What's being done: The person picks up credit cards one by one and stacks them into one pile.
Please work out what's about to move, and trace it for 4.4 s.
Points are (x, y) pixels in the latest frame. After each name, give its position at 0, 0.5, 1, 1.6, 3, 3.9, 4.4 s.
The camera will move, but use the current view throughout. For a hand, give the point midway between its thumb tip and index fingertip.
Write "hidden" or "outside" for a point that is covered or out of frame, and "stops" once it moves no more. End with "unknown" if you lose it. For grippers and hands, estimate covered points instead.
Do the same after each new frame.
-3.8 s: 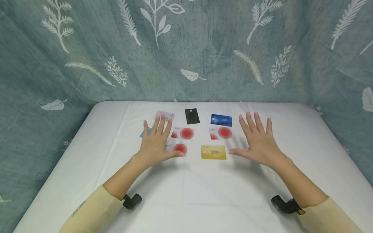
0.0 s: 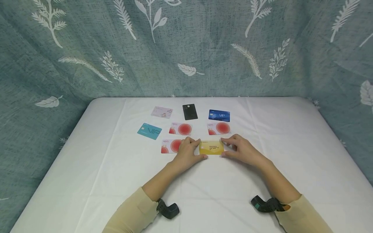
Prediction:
yellow credit card: (212, 148) (212, 148) (212, 149) (212, 148) (209, 154) (207, 159) (206, 160)
left hand: (207, 147) (207, 145) (207, 147) (207, 146) (205, 153) (203, 157) (202, 158)
right hand: (225, 146) (225, 147) (225, 147) (225, 147) (222, 154) (220, 159) (218, 160)

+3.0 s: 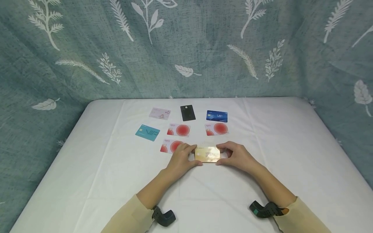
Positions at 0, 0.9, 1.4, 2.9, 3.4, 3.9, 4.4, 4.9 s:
yellow credit card: (207, 154) (205, 159) (204, 160) (198, 164) stops
left hand: (204, 153) (202, 157) (201, 158) (194, 163) (194, 162) (194, 162) (194, 162) (192, 159)
right hand: (220, 154) (218, 159) (217, 160) (210, 164) (211, 164) (211, 163) (211, 161) (210, 157)

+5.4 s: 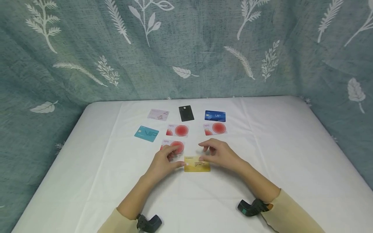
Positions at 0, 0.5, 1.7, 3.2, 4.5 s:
left hand: (187, 154) (181, 146) (172, 143) stops
right hand: (203, 152) (199, 148) (190, 144) (185, 148) (186, 147)

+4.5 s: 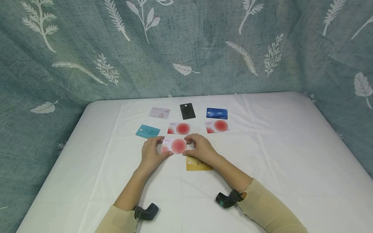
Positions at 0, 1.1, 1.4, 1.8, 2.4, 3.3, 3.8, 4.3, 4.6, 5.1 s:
white card with red circle: (174, 146) (176, 145) (177, 146) (179, 147) (181, 147) (186, 152) (189, 153) (192, 155) (193, 157) (197, 159)
left hand: (173, 143) (175, 144) (175, 145) (177, 146) (178, 147) (182, 151) (184, 153) (187, 156) (188, 157) (191, 158)
right hand: (188, 145) (189, 145) (190, 146) (192, 147) (194, 147) (199, 152) (202, 154) (205, 156) (207, 157) (210, 159)

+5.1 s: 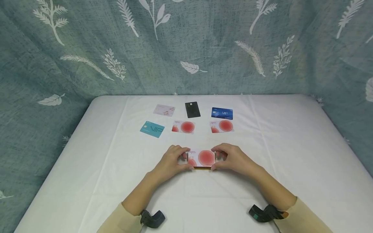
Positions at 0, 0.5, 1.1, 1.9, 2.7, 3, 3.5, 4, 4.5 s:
left hand: (196, 158) (196, 160) (196, 161) (196, 160) (196, 160) (196, 159) (195, 157) (195, 156) (190, 150)
right hand: (215, 159) (216, 160) (215, 163) (215, 162) (215, 162) (216, 161) (216, 156) (218, 151) (216, 147)

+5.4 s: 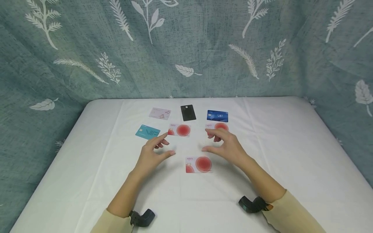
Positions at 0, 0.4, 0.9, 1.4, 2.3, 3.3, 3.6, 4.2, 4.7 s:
left hand: (177, 142) (176, 139) (177, 136) (179, 132) (176, 130) stops
right hand: (209, 140) (205, 137) (201, 134) (198, 130) (193, 129) stops

